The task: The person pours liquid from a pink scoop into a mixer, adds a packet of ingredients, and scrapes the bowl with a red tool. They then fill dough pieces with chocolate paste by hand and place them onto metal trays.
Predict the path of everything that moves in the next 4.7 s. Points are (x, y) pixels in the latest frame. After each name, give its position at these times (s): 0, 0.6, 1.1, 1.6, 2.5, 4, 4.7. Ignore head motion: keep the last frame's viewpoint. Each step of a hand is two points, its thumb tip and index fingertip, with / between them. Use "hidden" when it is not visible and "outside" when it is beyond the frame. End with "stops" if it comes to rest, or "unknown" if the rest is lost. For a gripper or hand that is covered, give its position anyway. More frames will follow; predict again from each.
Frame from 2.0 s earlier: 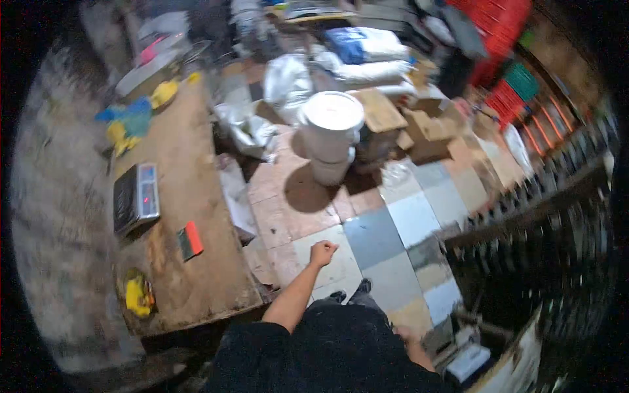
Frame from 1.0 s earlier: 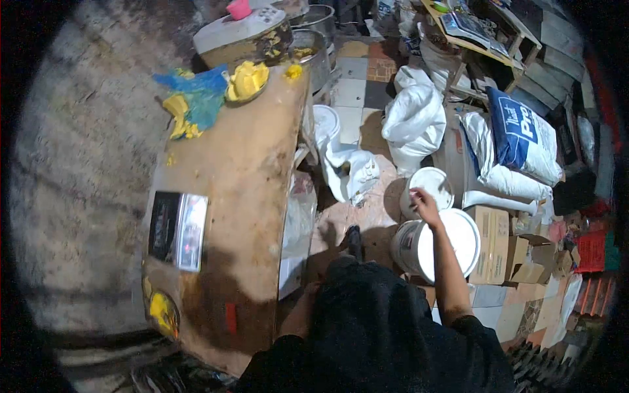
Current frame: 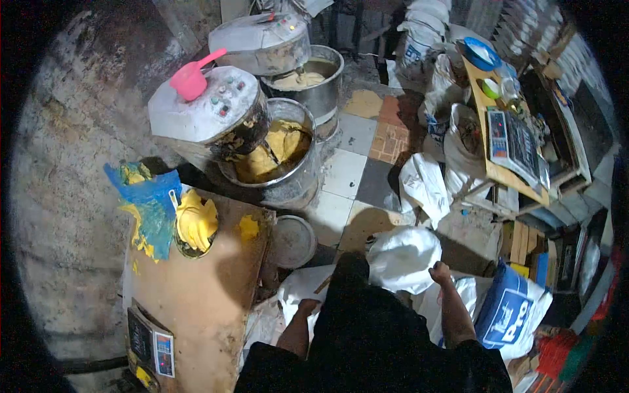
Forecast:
red-handled metal dough scraper: (267, 18) (267, 18) (267, 18) (265, 22) hidden (332, 64) (333, 62)
left hand: (320, 300)/(319, 304) (311, 219)/(312, 224) (317, 191)/(320, 192) (357, 143)/(359, 141) (398, 132)/(399, 133) (401, 129)/(403, 132) (405, 128)/(407, 131)
right hand: (430, 269)/(435, 271) (373, 115)/(372, 114) (295, 4)/(292, 4) (270, 22)/(262, 19) (328, 89)/(327, 89) (328, 67)/(327, 65) (328, 66)/(329, 64)

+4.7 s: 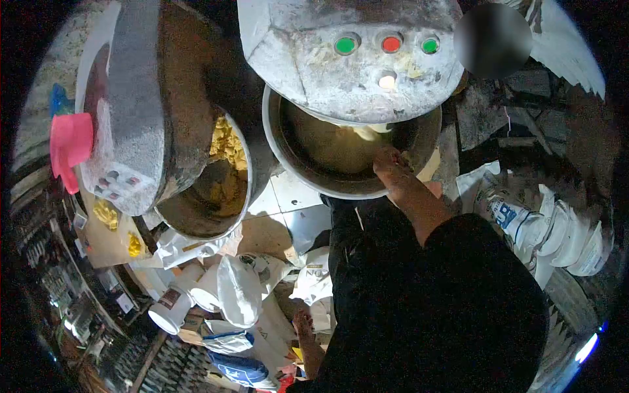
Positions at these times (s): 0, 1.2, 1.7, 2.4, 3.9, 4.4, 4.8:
red-handled metal dough scraper: (402, 159) (408, 149) (408, 148) (408, 140) hidden hidden hidden
left hand: (301, 310)/(302, 309) (310, 311)/(311, 311) (308, 313)/(310, 311) (317, 313)/(320, 313) (319, 305)/(321, 305) stops
right hand: (393, 150)/(396, 152) (398, 142)/(399, 143) (399, 138)/(399, 138) (401, 131)/(399, 129) (403, 114)/(396, 109) (401, 113)/(392, 107) (413, 121)/(405, 114)

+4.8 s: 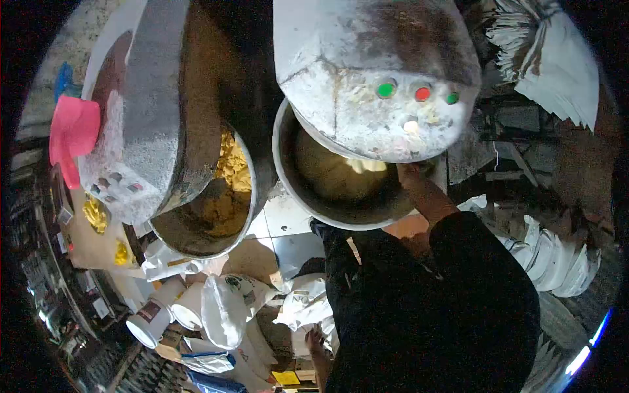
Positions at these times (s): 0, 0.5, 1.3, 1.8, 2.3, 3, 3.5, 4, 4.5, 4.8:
red-handled metal dough scraper: hidden hidden (361, 166) (352, 171) (326, 194) (320, 205) (318, 208) (305, 240) (282, 266) (302, 161)
left hand: (308, 326)/(310, 327) (310, 326)/(312, 325) (303, 305)/(304, 303) (285, 266)/(284, 262) (319, 216)/(325, 216) (317, 213)/(322, 210) (316, 213)/(321, 208) (299, 241)/(299, 238) (277, 273)/(275, 265) (291, 195)/(298, 180)
right hand: (412, 158)/(406, 150) (394, 149)/(396, 136) (368, 181)/(365, 167) (358, 188)/(356, 183) (373, 272)/(379, 268) (357, 248)/(375, 239) (350, 230)/(354, 220) (351, 192)/(358, 185) (341, 196)/(339, 193) (402, 194)/(412, 203)

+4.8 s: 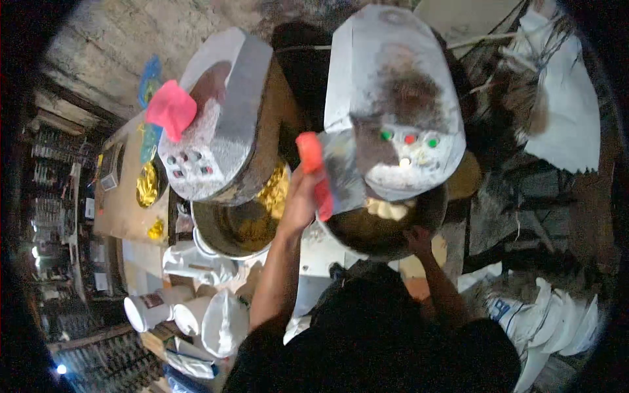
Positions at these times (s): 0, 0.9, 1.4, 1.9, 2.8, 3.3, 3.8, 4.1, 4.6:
red-handled metal dough scraper: (330, 173) (391, 93) stops
pink plastic scoop: (172, 108) (172, 108) (173, 106) (191, 122) (335, 246) (344, 248) (346, 244) stops
left hand: (319, 172)/(324, 169) (245, 256)/(251, 251) (245, 323)/(250, 324) (265, 321)/(265, 320) (289, 301)/(288, 307) (293, 305)/(291, 305) (292, 314)/(295, 316) stops
right hand: (406, 229)/(414, 239) (267, 179)/(266, 180) (159, 113)/(168, 118) (181, 136)/(201, 149) (364, 264)/(364, 259) (372, 265)/(369, 260) (369, 256)/(376, 260) (371, 257)/(371, 251) (366, 255)/(366, 249)

